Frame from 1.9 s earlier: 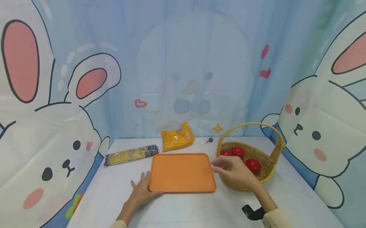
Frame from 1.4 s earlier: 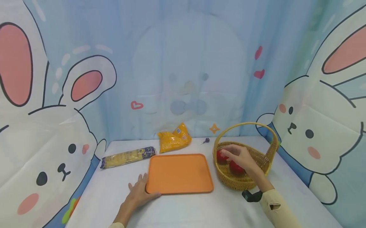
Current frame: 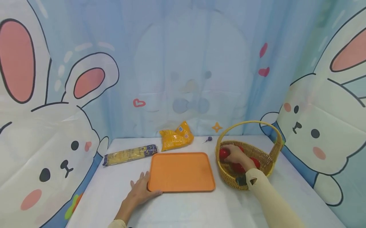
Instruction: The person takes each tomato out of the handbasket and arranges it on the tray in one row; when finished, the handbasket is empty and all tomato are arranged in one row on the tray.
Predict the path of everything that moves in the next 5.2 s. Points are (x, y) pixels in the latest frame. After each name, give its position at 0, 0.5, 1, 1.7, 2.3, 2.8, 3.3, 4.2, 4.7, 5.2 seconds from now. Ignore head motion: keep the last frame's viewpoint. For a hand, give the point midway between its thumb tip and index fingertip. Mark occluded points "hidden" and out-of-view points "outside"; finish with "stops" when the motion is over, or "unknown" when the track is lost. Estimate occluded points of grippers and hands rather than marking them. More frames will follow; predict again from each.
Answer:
red tomato: (225, 153) (225, 158) (227, 160) (227, 158) (212, 162) (193, 169) (178, 175) (163, 167) (160, 167) (159, 168)
right hand: (232, 153) (230, 158) (233, 158) (232, 151) (218, 158) (201, 165) (185, 170) (172, 163) (169, 163) (169, 163)

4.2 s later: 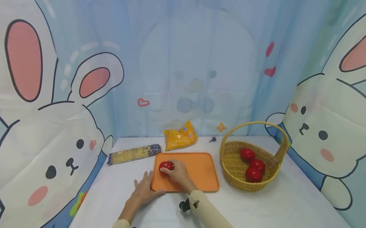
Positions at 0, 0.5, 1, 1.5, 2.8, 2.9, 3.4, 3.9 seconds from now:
right hand: (176, 163) (172, 162) (172, 162) (179, 158) (243, 158) (244, 154) (250, 147) unknown

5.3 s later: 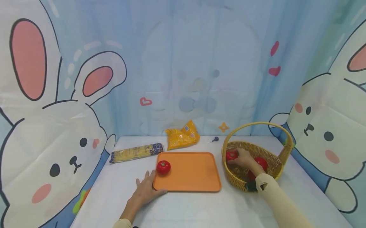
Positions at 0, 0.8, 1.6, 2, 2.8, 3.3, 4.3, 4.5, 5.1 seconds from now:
red tomato: (232, 156) (233, 160) (235, 159) (237, 163) (219, 168) (207, 170) (187, 177) (185, 174) (181, 168)
right hand: (240, 156) (241, 157) (244, 157) (246, 161) (227, 165) (216, 168) (197, 174) (195, 171) (191, 165)

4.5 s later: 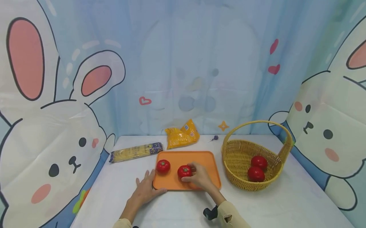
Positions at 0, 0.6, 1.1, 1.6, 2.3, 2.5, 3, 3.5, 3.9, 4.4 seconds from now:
red tomato: (185, 173) (181, 167) stops
red tomato: (259, 163) (259, 163) (259, 163) (259, 163) (259, 163) (259, 163) (259, 163) (259, 163) (259, 163) (244, 160)
right hand: (195, 170) (191, 164) (190, 162) (190, 162) (195, 165) (206, 171) (240, 157) (257, 146) (263, 148) (248, 153)

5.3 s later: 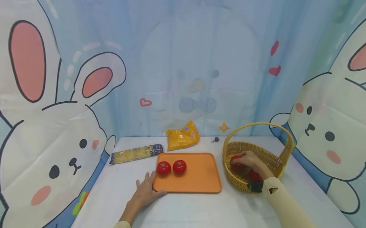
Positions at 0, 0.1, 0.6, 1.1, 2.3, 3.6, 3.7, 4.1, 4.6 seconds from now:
red tomato: (238, 163) (238, 162) (236, 161) (234, 162) (200, 168) (195, 166) stops
right hand: (245, 158) (245, 158) (243, 157) (238, 159) (206, 166) (204, 163) (203, 163) (204, 162) (208, 163)

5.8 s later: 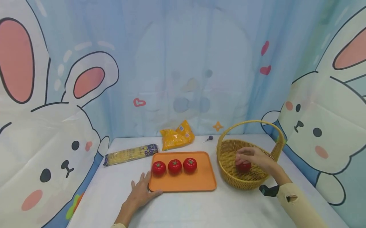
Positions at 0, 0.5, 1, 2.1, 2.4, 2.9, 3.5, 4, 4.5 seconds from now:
red tomato: (244, 165) (244, 165) (247, 159) (237, 164) (236, 164) (235, 163) (226, 166) (213, 165) (208, 165)
right hand: (245, 154) (247, 147) (252, 155) (243, 161) (242, 160) (241, 162) (232, 162) (219, 160) (215, 161)

